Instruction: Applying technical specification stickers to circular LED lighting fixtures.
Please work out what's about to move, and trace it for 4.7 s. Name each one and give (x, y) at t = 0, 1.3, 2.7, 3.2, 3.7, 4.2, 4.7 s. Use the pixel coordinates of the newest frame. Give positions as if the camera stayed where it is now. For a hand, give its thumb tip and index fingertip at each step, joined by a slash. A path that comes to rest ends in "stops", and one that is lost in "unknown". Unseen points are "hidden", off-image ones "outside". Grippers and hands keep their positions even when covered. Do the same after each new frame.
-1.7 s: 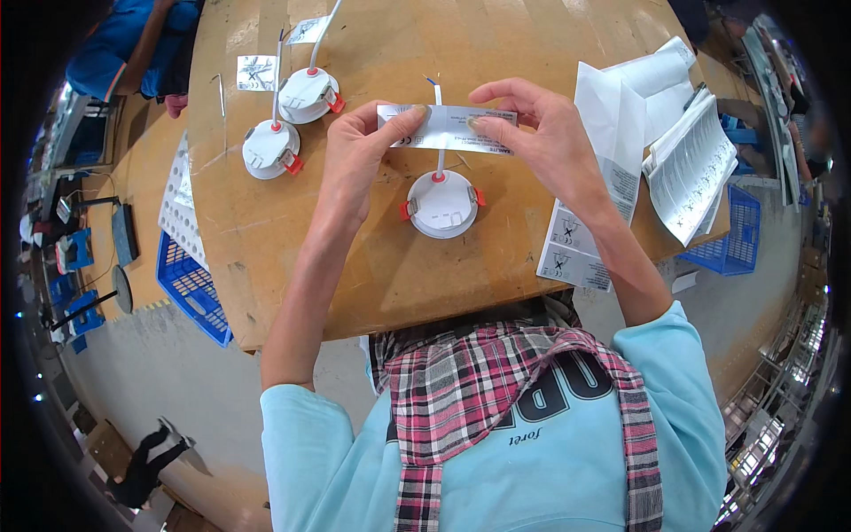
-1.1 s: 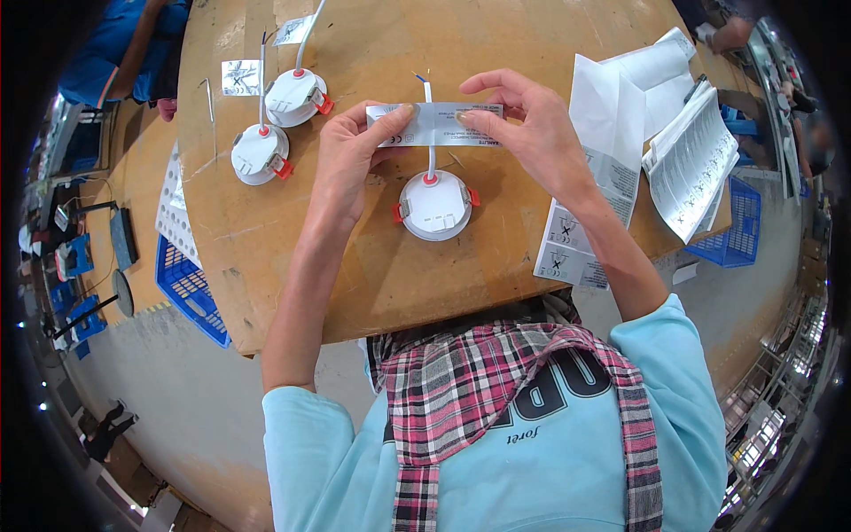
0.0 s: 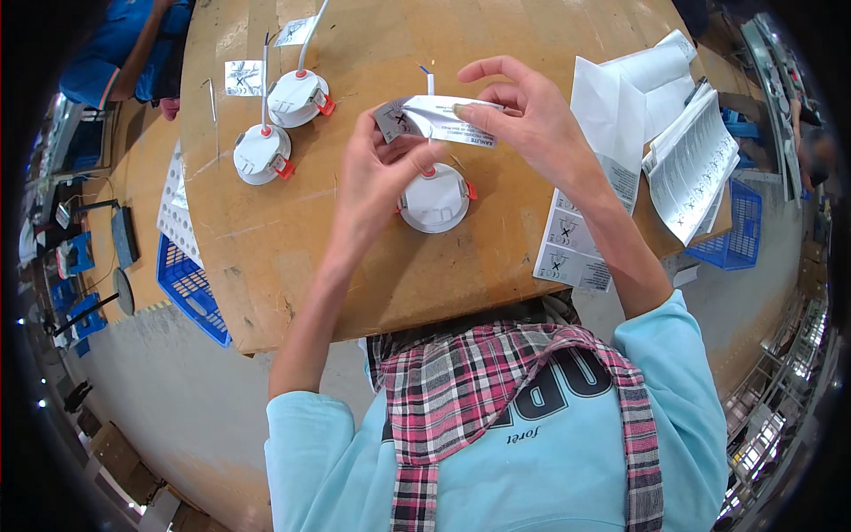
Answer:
silver specification sticker: (436, 118) (495, 170) (439, 112) (439, 114) (439, 114) (456, 121) (466, 113)
left hand: (441, 145)/(392, 103) (395, 95)/(494, 120) (415, 100)/(413, 111) (414, 102)/(414, 107) (416, 100)/(416, 107) (437, 101)/(440, 108) (463, 206)/(436, 154)
right hand: (465, 111)/(466, 84) (546, 176)/(502, 99) (476, 105)/(477, 79) (475, 109)/(479, 81) (483, 102)/(485, 82) (450, 94)/(456, 101) (459, 86)/(472, 95)

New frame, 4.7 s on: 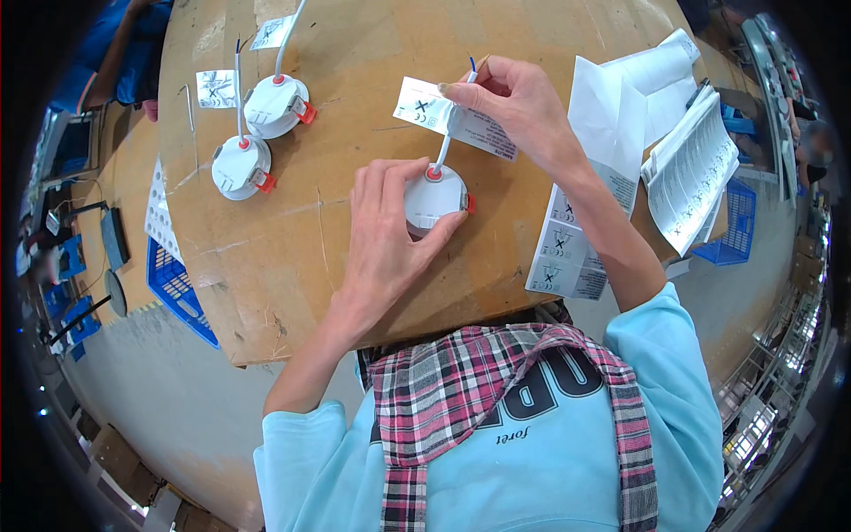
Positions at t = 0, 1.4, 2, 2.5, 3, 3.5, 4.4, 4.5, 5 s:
silver specification sticker: (455, 118) (456, 124) (441, 135) (453, 122) (451, 114) (453, 111) (451, 113) stops
left hand: (451, 218)/(423, 164) (398, 139)/(408, 113) (466, 99)/(494, 110) (435, 101)/(441, 105) (429, 96)/(435, 103) (427, 92)/(432, 96) (425, 94)/(433, 94) (426, 92)/(433, 92) (419, 91)/(427, 90)
right hand: (448, 91)/(461, 98) (466, 112)/(477, 108) (474, 132)/(479, 119) (481, 123)/(486, 116) (484, 111)/(484, 106) (483, 109)/(483, 104) (481, 109)/(486, 93) (481, 106)/(484, 93) (460, 93)/(459, 96)

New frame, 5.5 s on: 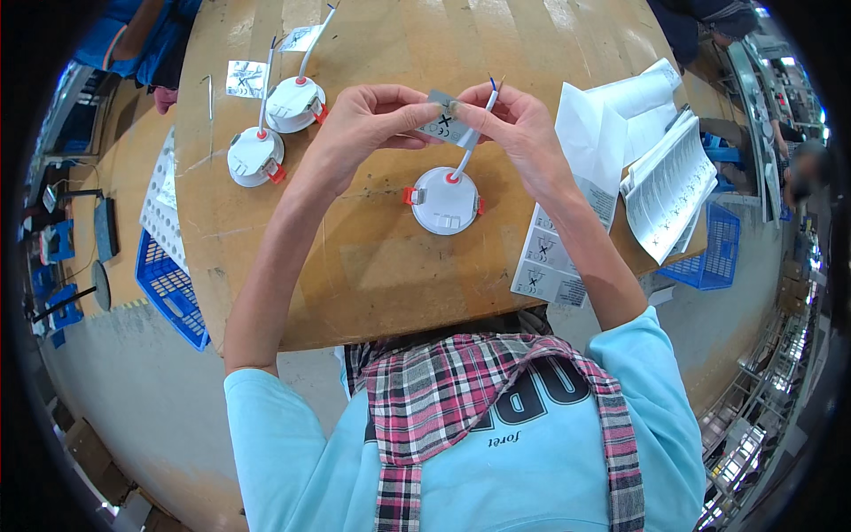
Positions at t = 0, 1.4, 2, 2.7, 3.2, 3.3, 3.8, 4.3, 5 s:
round white LED fixture with red clips: (444, 201) (442, 201) (441, 202) (443, 202) (438, 207) (443, 200) (396, 216) (392, 229) (326, 79)
silver specification sticker: (447, 120) (447, 115) (446, 114) (440, 117) (431, 116) (437, 112) (444, 119) (452, 139) (326, 9)
left hand: (429, 105)/(432, 111) (429, 106)/(430, 106) (431, 112)/(430, 117) (420, 102)/(427, 105) (403, 106)/(403, 99) (412, 136)/(393, 110) (355, 213)/(424, 166) (342, 211)/(415, 178) (404, 73)/(402, 28)
right hand: (464, 105)/(459, 109) (455, 134)/(455, 137) (463, 129)/(460, 139) (461, 115)/(461, 128) (459, 114)/(457, 122) (463, 112)/(460, 122) (540, 92)/(492, 109) (474, 108)/(447, 129) (536, 87)/(518, 87)

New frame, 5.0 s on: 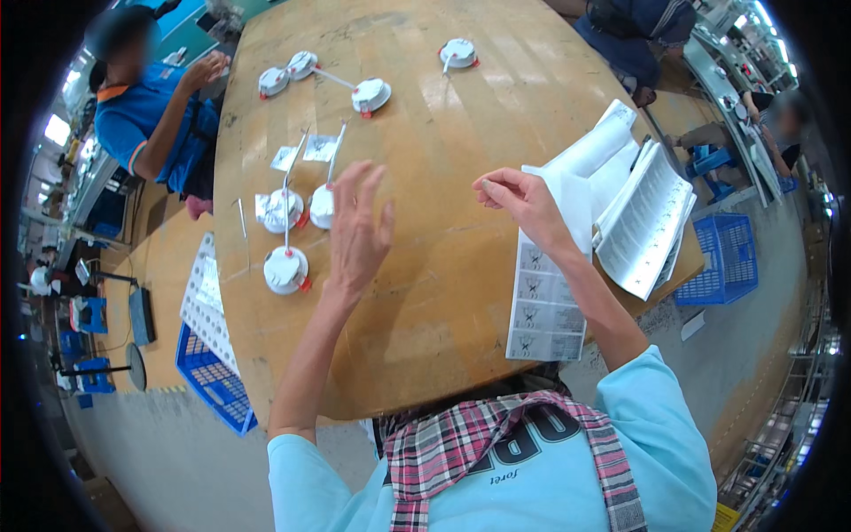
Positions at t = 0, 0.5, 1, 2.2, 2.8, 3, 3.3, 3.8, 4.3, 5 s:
round white LED fixture with red clips: (459, 53) (452, 59) (426, 237) (409, 282) (384, 281) (363, 284) stops
backing sheet strip with stickers: (549, 263) (549, 263) (549, 263) (549, 263) (549, 263) (546, 269) (505, 265) (507, 263) (508, 265) (502, 268)
left hand: (383, 198)/(373, 162) (431, 76)/(427, 83) (403, 155)/(419, 149) (425, 302)/(396, 259) (402, 302)/(370, 263) (394, 304)/(358, 267) (452, 292)/(424, 258) (476, 281)/(474, 259) (475, 285)/(480, 268) (470, 261)/(460, 245)
right hand: (486, 185)/(475, 188) (489, 228)/(478, 229) (449, 206)/(452, 196) (428, 185)/(420, 192) (521, 240)/(519, 220) (531, 277)/(531, 259) (488, 281)/(487, 261) (496, 284)/(489, 262) (502, 282)/(492, 261) (489, 282)/(488, 260)

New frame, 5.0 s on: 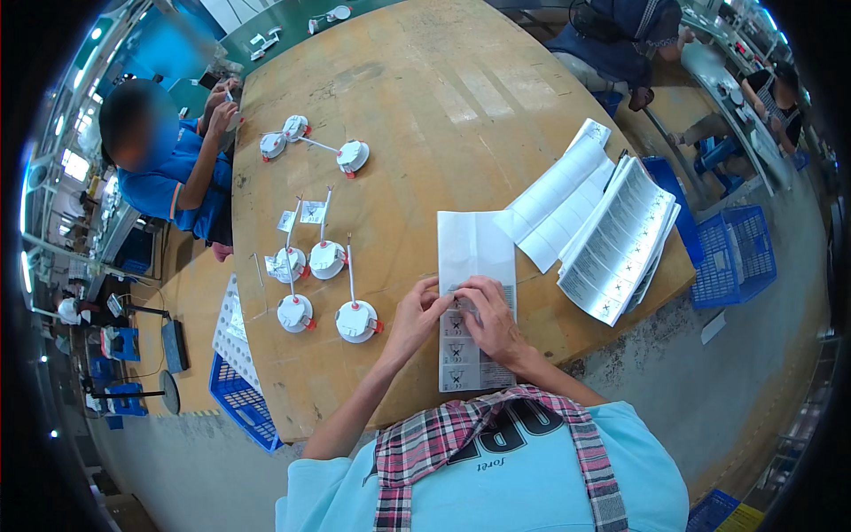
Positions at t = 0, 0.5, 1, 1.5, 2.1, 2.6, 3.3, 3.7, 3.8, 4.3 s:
backing sheet strip with stickers: (476, 301) (462, 296) (451, 292) (450, 293) (448, 294) (445, 299) (452, 296) (456, 298) (458, 298) (463, 295)
silver specification sticker: hidden (456, 293) (456, 293) (456, 293) (454, 293) (454, 294) (458, 297) (460, 300) (462, 301) (594, 237)
left hand: (447, 296)/(442, 281) (436, 292)/(441, 285) (429, 285)/(434, 275) (426, 285)/(437, 288) (425, 291)/(441, 288) (430, 281)/(444, 296) (432, 287)/(444, 305) (434, 287)/(445, 304) (435, 288)/(444, 305) (432, 274)/(425, 288)
right hand: (466, 313)/(462, 294) (473, 301)/(467, 281) (479, 275)/(497, 241) (448, 291)/(444, 275) (445, 294)/(446, 283) (447, 296)/(448, 286) (448, 302)/(453, 290) (451, 303)/(454, 292) (453, 303)/(455, 294) (608, 219)/(605, 213)

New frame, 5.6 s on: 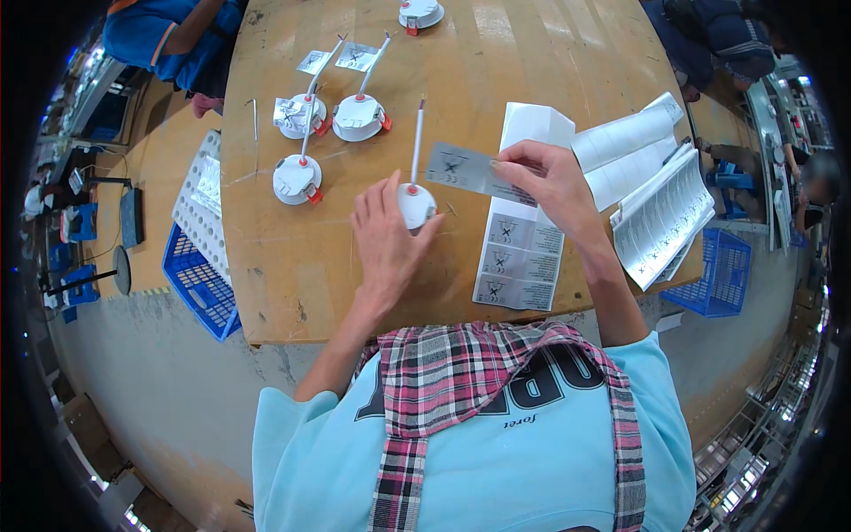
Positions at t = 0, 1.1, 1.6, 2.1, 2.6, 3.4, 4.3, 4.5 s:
round white LED fixture with red clips: (412, 206) (423, 214) (423, 214) (423, 214) (427, 221) (428, 208) (439, 229) (441, 228)
silver specification sticker: (481, 174) (434, 154) (434, 151) (433, 151) (439, 161) (459, 148) (451, 181) (445, 185)
left hand: (438, 223)/(392, 173) (417, 145)/(417, 147) (415, 145)/(415, 143) (415, 141)/(416, 141) (420, 149)/(426, 147) (440, 190)/(406, 153) (476, 172)/(501, 152) (481, 169)/(508, 161)
right hand: (501, 169)/(500, 170) (455, 151)/(459, 132) (454, 148)/(461, 130) (453, 147)/(462, 129) (453, 160)/(453, 146) (463, 143)/(477, 142) (462, 177)/(468, 164) (463, 177)/(471, 167)

